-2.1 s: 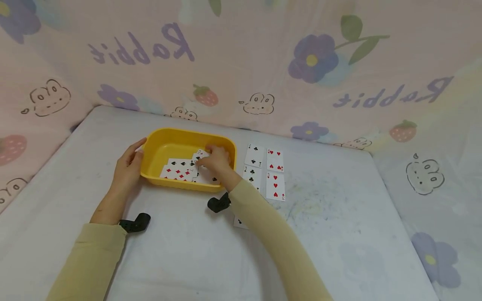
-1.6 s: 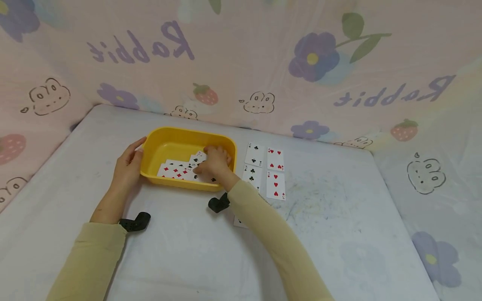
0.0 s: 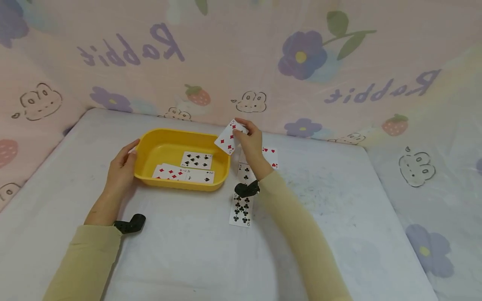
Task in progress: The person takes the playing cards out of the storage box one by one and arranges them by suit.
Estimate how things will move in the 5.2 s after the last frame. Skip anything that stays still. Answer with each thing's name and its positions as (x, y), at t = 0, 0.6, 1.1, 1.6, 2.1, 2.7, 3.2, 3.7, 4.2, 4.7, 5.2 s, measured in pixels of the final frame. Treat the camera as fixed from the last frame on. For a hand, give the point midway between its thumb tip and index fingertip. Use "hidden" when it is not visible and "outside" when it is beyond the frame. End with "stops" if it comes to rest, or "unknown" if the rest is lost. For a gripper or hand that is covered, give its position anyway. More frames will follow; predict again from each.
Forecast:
five of diamonds playing card: (230, 137) (268, 146) (287, 154) (290, 159) stops
eight of diamonds playing card: (168, 173) (168, 173) (168, 173) (168, 173) (168, 173) (168, 173) (168, 173) (168, 173) (168, 173) (175, 167) (185, 156)
right hand: (236, 124) (270, 132) (289, 145) (294, 153) (282, 142) (230, 130) (190, 139) (165, 159) (170, 170) (178, 163) (190, 150)

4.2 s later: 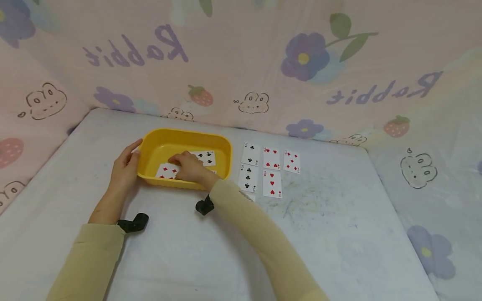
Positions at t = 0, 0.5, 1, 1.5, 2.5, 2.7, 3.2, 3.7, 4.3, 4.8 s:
eight of diamonds playing card: (170, 172) (177, 166) (188, 155) (202, 151) (247, 162) (257, 168) (282, 177) (294, 186) stops
right hand: (172, 170) (180, 163) (192, 150) (209, 141) (253, 154) (263, 160) (288, 169) (298, 178) (286, 172) (252, 153)

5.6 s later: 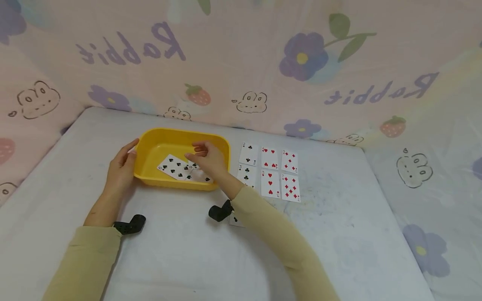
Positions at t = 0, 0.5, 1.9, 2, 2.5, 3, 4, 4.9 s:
six of spades playing card: (175, 167) (175, 167) (191, 151) (196, 147) (234, 141) (274, 146) (309, 161) hidden
right hand: (190, 150) (171, 155) (191, 141) (197, 137) (237, 131) (279, 136) (318, 155) (301, 147)

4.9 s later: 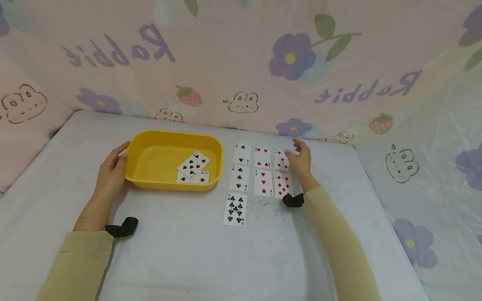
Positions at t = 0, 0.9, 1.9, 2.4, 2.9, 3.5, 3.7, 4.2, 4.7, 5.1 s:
seven of spades playing card: (194, 165) (194, 165) (190, 164) (189, 164) (188, 160) (197, 144) (209, 141) (242, 145) (273, 157) (291, 169)
right hand: (292, 146) (208, 137) (195, 160) (195, 160) (195, 151) (203, 131) (214, 128) (247, 135) (277, 148) (293, 160)

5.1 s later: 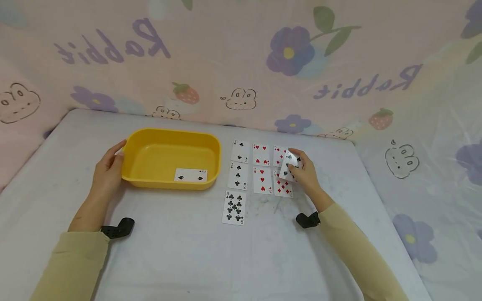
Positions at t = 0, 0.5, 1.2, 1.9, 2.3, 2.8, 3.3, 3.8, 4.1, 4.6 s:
seven of spades playing card: (290, 166) (304, 179) (303, 184) stops
right hand: (293, 157) (303, 172) (302, 176) (262, 156) (229, 148) (191, 148) (174, 160) (177, 170) (183, 173) (184, 173)

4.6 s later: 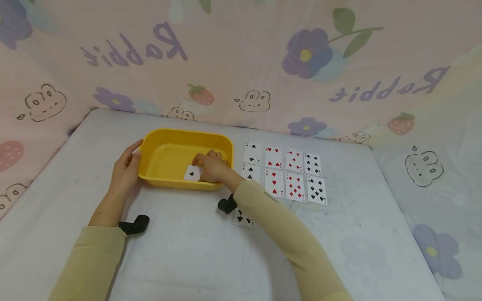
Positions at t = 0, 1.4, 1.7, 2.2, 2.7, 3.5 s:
two of spades playing card: (199, 174) (205, 153) (210, 153) (246, 164) (279, 179) (315, 204)
right hand: (197, 173) (204, 141) (211, 141) (245, 153) (280, 168) (318, 196)

